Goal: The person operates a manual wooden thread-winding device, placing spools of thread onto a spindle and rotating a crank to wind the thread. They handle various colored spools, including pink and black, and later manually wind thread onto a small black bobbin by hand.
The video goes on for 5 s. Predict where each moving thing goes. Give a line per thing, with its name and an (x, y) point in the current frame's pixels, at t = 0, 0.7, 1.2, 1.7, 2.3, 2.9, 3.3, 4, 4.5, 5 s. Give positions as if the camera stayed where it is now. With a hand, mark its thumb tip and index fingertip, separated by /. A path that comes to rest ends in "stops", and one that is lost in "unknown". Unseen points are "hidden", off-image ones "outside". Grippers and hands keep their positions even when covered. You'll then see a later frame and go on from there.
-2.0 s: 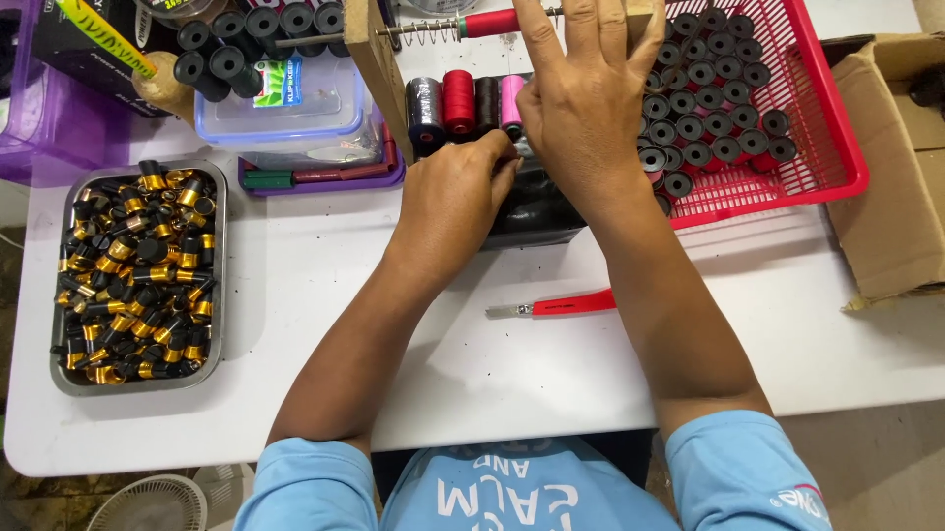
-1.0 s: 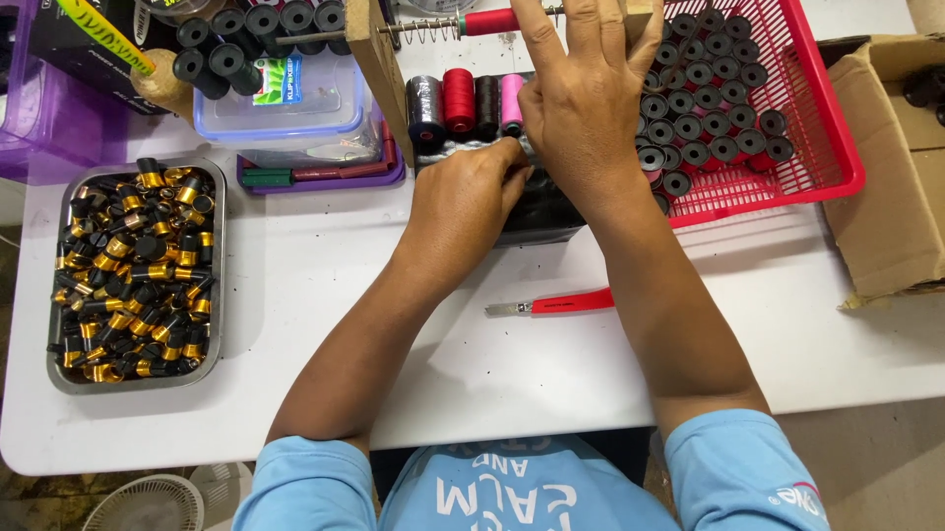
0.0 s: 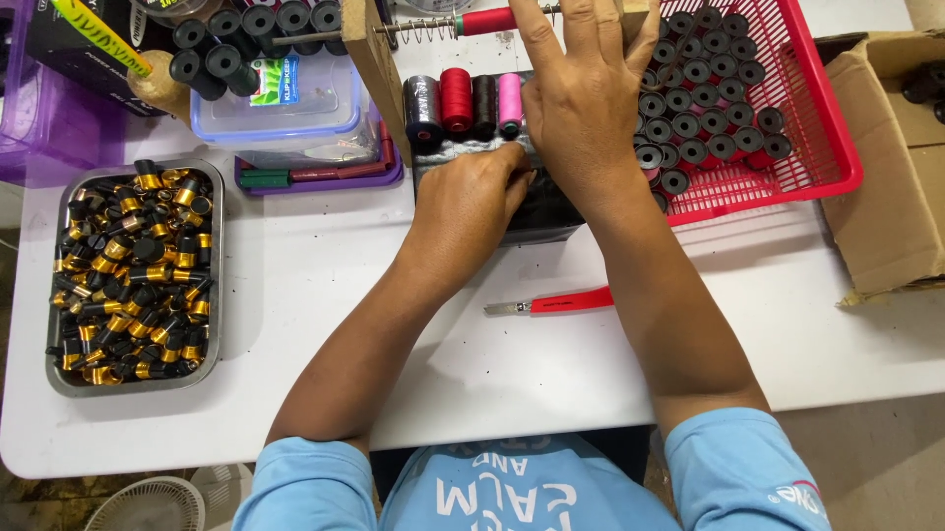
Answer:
left hand: (526, 174)/(511, 176) (527, 176)/(512, 179) (531, 179)/(519, 178) (518, 149)/(511, 134) (527, 144)/(528, 86) (494, 124)/(491, 87) (488, 121)/(482, 80) (486, 114)/(480, 68) (493, 111)/(488, 64) (488, 104)/(485, 54)
right hand: (537, 73)/outside (550, 71)/outside (551, 67)/outside (544, 72)/outside (550, 68)/outside (552, 70)/(521, 11) (553, 71)/(524, 12) (546, 76)/(519, 15) (545, 78)/(517, 19) (544, 73)/(523, 1)

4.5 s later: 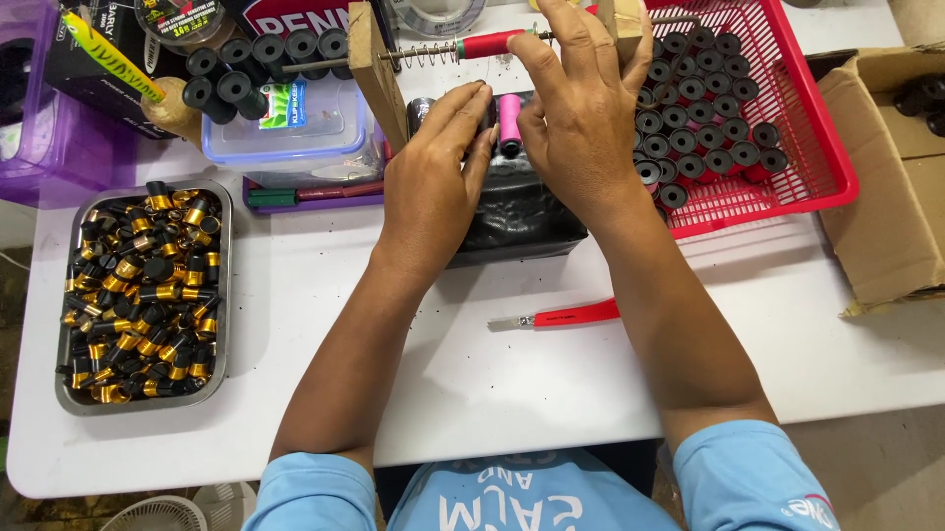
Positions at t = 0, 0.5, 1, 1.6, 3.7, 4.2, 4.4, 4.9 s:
metal crank spindle rod: (440, 49) (440, 49) (440, 49) (440, 49) (572, 36) (578, 33) (579, 32) (637, 23)
right hand: (543, 99)/(515, 44) (542, 95)/(521, 28) (538, 98)/(515, 14) (537, 95)/(512, 14) (699, 3)/(683, 29) (713, 1)/(703, 32) (723, 2)/(716, 26) outside/(753, 28)

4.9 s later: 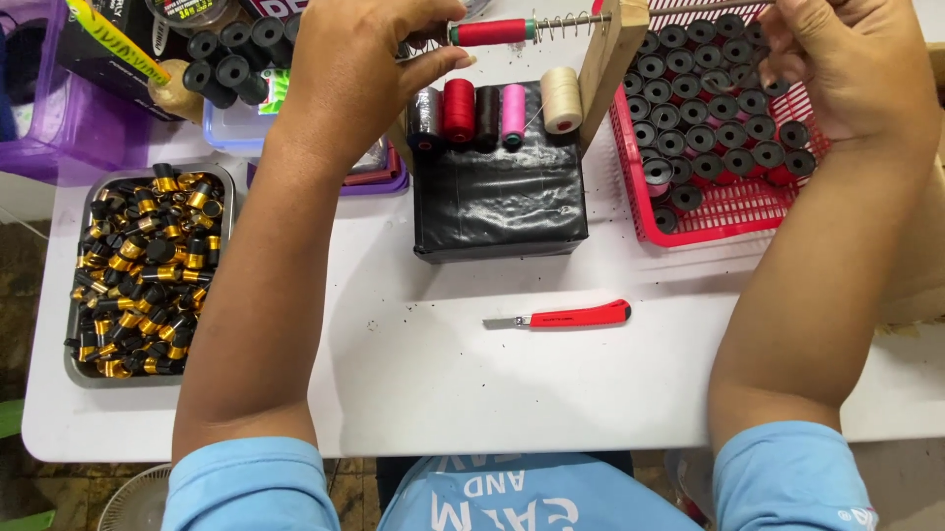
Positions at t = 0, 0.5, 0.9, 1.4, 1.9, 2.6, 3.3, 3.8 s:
metal crank spindle rod: (653, 12) (663, 11) (666, 14) (675, 14) (683, 13) (804, 54) (668, 17) (670, 20)
flat metal washer: hidden (449, 35) (444, 37) (439, 31) hidden hidden (531, 196) (531, 196)
metal coil spring: (421, 46) (422, 42) (418, 46) hidden hidden hidden (498, 205) (498, 205)
left hand: (469, 59)/(459, 10) (467, 61)/(454, 13) (466, 66)/(453, 16) (462, 58)/(450, 5) outside (526, 206)/(529, 173) (464, 102)/(447, 52) (486, 70)/outside
right hand: outside/(783, 19) outside/(853, 2) outside/(890, 8) outside/(901, 3) outside/(885, 13) (886, 13)/(883, 37) outside/(875, 19) outside/(874, 25)

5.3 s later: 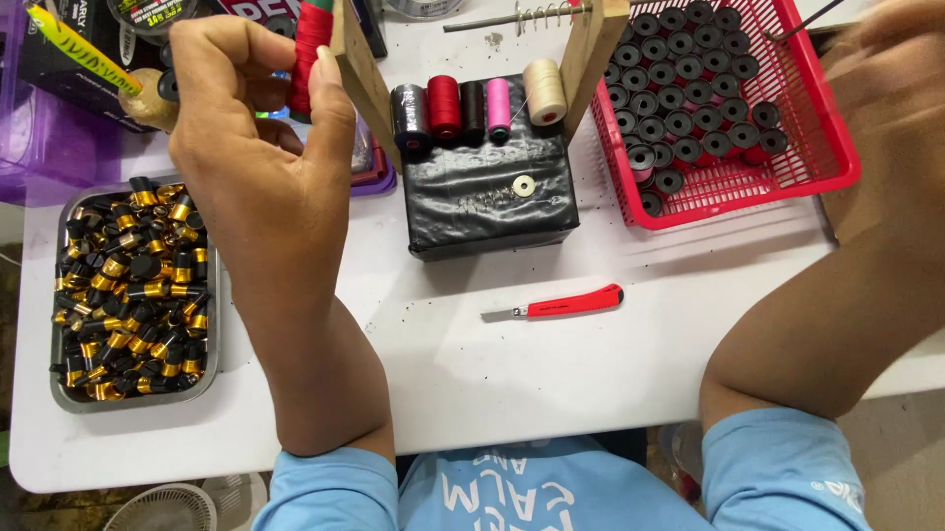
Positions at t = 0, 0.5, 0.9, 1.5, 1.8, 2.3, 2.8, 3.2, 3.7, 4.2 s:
slim red thread spool with green core: (310, 56) (143, 65) (159, 55) (486, 129) (496, 97) (498, 100) (498, 100) (498, 100) (498, 100) hidden
pink thread spool: (499, 108) (499, 108) (497, 117) (616, 102) (690, 111) (700, 119) (697, 123) (668, 129) (631, 132) (502, 144)
left hand: (319, 63)/(287, 65) (157, 69)/(171, 48) (193, 79)/(147, 61) (489, 146)/(489, 138) (502, 104)/(486, 51) (506, 112)/(495, 72) (509, 118)/(493, 71) (515, 112)/(486, 59) (575, 147)/(574, 115) (501, 140)/(511, 96)
right hand: (798, 121)/(808, 86) (505, 152)/(509, 91) (509, 142)/(501, 97) (606, 160)/(616, 64) (661, 164)/(701, 72) (664, 167)/(724, 82) (660, 173)/(719, 83) (635, 189)/(696, 84) (586, 193)/(646, 61) (545, 194)/(567, 59)

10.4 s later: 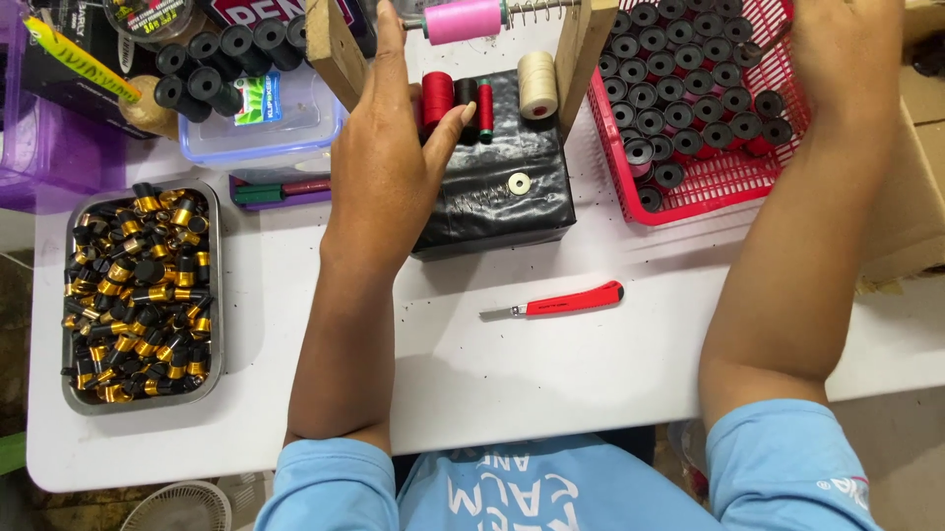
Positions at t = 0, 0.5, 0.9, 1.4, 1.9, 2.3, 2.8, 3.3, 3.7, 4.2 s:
flat metal washer: (518, 183) (518, 183) (518, 183) (524, 175) (525, 177) (521, 172) (527, 177) (524, 97) (527, 95) (518, 96)
left hand: (468, 104)/outside (459, 121)/(361, 15) (433, 124)/(327, 7) (388, 152)/(258, 26) (396, 168)/(283, 45) (427, 158)/(364, 52) (428, 169)/(377, 65) (468, 120)/(467, 79) (500, 130)/(502, 78) (516, 129)/(507, 77)

